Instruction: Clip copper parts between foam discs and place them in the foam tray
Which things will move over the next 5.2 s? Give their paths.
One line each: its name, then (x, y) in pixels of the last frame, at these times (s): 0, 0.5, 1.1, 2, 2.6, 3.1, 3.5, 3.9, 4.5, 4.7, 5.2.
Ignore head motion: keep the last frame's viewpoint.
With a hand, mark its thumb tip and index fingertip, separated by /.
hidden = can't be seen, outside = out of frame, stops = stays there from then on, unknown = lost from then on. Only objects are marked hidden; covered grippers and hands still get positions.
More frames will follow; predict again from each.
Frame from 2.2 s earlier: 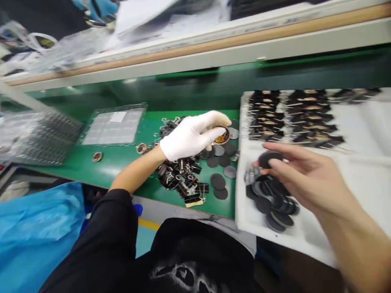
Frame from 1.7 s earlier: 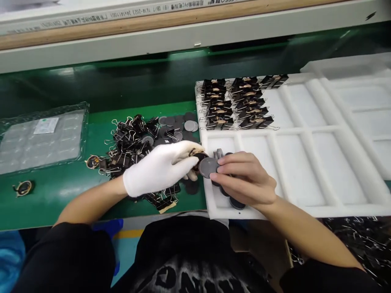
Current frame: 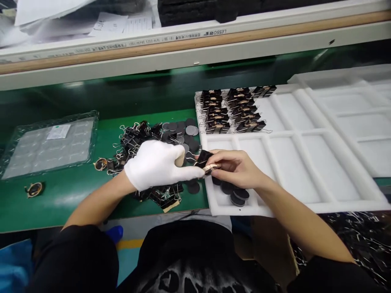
copper ring part: (211, 168) (211, 173) (218, 144) (219, 146) (241, 138) (220, 147) (215, 162) (212, 175) (219, 163) (220, 163) (221, 167)
dark foam disc: (212, 171) (212, 176) (220, 146) (220, 148) (244, 140) (221, 148) (216, 165) (213, 178) (219, 163) (221, 163) (221, 166)
black binder clip: (203, 159) (203, 164) (204, 151) (207, 154) (236, 151) (221, 163) (211, 173) hidden hidden hidden hidden
black binder clip: hidden hidden hidden hidden (170, 133) (177, 134) (207, 152) (200, 169) (201, 162) (203, 165) (210, 167)
left hand: (199, 171)/(175, 168) (203, 177)/(173, 175) (199, 162)/(178, 170) (201, 164)/(183, 176) (174, 137)/(170, 129) (184, 138)/(180, 137) (203, 162)/(197, 157) (196, 178)/(172, 170) (191, 167)/(170, 168) (191, 170)/(170, 171) (200, 173)/(181, 172)
right hand: (210, 174)/(207, 169) (209, 178)/(207, 174) (218, 147)/(218, 146) (216, 151)/(217, 150) (240, 132)/(234, 137) (216, 150)/(212, 150) (212, 169)/(209, 163) (209, 182)/(205, 180) (215, 169)/(211, 166) (217, 170)/(214, 167) (216, 172)/(214, 172)

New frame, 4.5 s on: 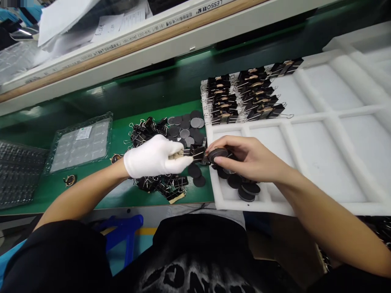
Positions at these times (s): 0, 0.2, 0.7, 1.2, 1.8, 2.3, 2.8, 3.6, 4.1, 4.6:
copper ring part: (218, 155) (219, 155) (221, 159) (244, 109) (287, 58) (282, 69) (288, 72) stops
dark foam disc: (218, 155) (221, 154) (222, 158) (244, 109) hidden hidden hidden hidden hidden hidden
black binder clip: hidden hidden hidden (265, 106) (307, 55) (296, 68) (300, 68) stops
black binder clip: (199, 154) (201, 157) (208, 160) (227, 114) hidden hidden (280, 76) stops
left hand: (189, 160)/(168, 161) (188, 162)/(168, 164) (198, 166)/(180, 164) (240, 109)/(220, 124) (291, 57)/(276, 63) (280, 73)/(269, 69) (272, 65)/(259, 70) (78, 187)/(78, 184) (66, 177)/(62, 177) (104, 166)/(97, 161)
right hand: (213, 161)/(210, 158) (216, 161)/(214, 159) (217, 164)/(215, 165) (243, 118)/(274, 72) (229, 123)/(237, 112) (231, 128)/(239, 116) (233, 131)/(238, 124) unknown

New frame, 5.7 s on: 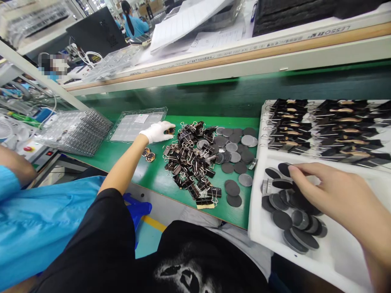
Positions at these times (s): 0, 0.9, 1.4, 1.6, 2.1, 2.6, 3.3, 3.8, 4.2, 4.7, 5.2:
copper ring part: (170, 130) (253, 155) (269, 162) (274, 169) (287, 164) (267, 182) (278, 184) (281, 176) (290, 159) (286, 161) (320, 156)
dark foam disc: (285, 169) (290, 161) (273, 162) (275, 170) (289, 163) (267, 186) (280, 188) (285, 178) (293, 160) (287, 163) (324, 158)
black binder clip: hidden hidden hidden hidden (209, 132) (224, 143) (266, 173) (260, 173) (269, 167) (269, 167) (308, 170)
left hand: (171, 137)/(174, 127) (249, 148)/(255, 146) (273, 162)/(278, 159) (269, 170)/(277, 161) (209, 139)/(209, 137) (270, 165)/(263, 160) (260, 197)/(223, 174) (253, 185)/(223, 174) (262, 179)/(231, 179) (264, 177)/(233, 179) (228, 133)/(215, 139)
right hand: (290, 173)/(288, 174) (292, 169)/(289, 162) (281, 177)/(284, 162) (275, 174)/(271, 166) (293, 162)/(283, 162) (271, 186)/(264, 179) (281, 187)/(273, 180) (288, 175)/(280, 172) (293, 158)/(282, 160) (288, 161)/(277, 161) (325, 148)/(307, 156)

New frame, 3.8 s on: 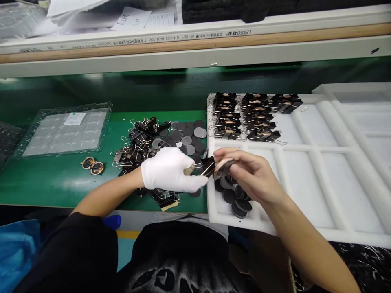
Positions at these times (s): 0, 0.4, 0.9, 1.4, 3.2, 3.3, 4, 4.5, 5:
copper ring part: (223, 167) (228, 150) (226, 151) (246, 144) (241, 151) (240, 147) (238, 148) (263, 115) (284, 95)
dark foam disc: (225, 168) (230, 150) (227, 153) (248, 145) (240, 152) (239, 148) (239, 149) (260, 116) hidden
black binder clip: (208, 167) (214, 159) (215, 159) (240, 156) (231, 161) (230, 158) (231, 159) (247, 124) hidden
black binder clip: hidden hidden hidden hidden hidden hidden hidden (276, 106) (299, 97)
left hand: (205, 179)/(178, 174) (211, 172)/(187, 178) (212, 170)/(189, 177) (178, 131)/(168, 138) unknown
right hand: (227, 165)/(222, 163) (229, 149)/(223, 151) (227, 151)/(220, 152) (247, 137)/(238, 144) (239, 156)/(239, 145) (239, 152)/(238, 141) (236, 149)/(233, 146) (304, 126)/(276, 120) (260, 134)/(253, 127)

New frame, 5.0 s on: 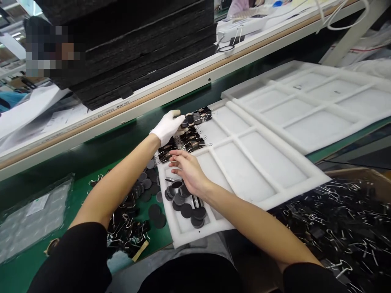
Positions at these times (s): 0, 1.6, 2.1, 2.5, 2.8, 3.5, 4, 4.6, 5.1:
copper ring part: (186, 120) (204, 124) stops
copper ring part: hidden hidden (66, 251) (69, 241) (111, 210) (148, 199) (151, 184) (153, 217) (151, 204)
dark foam disc: hidden hidden hidden hidden (146, 190) (150, 198) (161, 180) (146, 220) (149, 205)
black binder clip: (194, 119) (209, 123) stops
black binder clip: hidden hidden hidden hidden hidden hidden hidden (144, 219) (147, 196)
left hand: (185, 116)/(186, 113) (105, 182)/(110, 170) (65, 256)/(64, 243) (78, 243)/(68, 237) (121, 219)/(111, 200) (155, 210)/(155, 184) (128, 203)/(122, 199) (142, 204)/(149, 191) (151, 218)/(128, 221)
right hand: (174, 157)/(171, 152) (185, 181)/(187, 183) unknown

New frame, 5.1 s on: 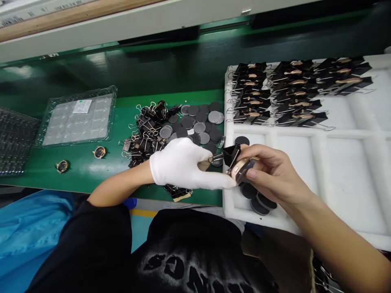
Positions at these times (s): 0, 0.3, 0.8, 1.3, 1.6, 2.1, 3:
copper ring part: (241, 168) (245, 160) (241, 159) (251, 142) (247, 148) (300, 127) (279, 138)
dark foam disc: (245, 171) (248, 163) (242, 162) (252, 145) (250, 151) (306, 128) (283, 137)
black binder clip: (231, 155) (234, 151) (228, 149) (232, 153) (235, 158) (290, 148) (275, 155)
left hand: (233, 185)/(192, 171) (232, 173)/(197, 164) (226, 167)/(197, 166) (228, 170)/(201, 173) (230, 173)/(206, 177) (170, 131)/(158, 132) (150, 130)/(149, 135)
right hand: (244, 169)/(240, 161) (246, 163)/(243, 153) (241, 163)/(240, 154) (252, 145)/(253, 138) (247, 152)/(247, 142) (308, 124)/(292, 131) (282, 127)/(274, 139)

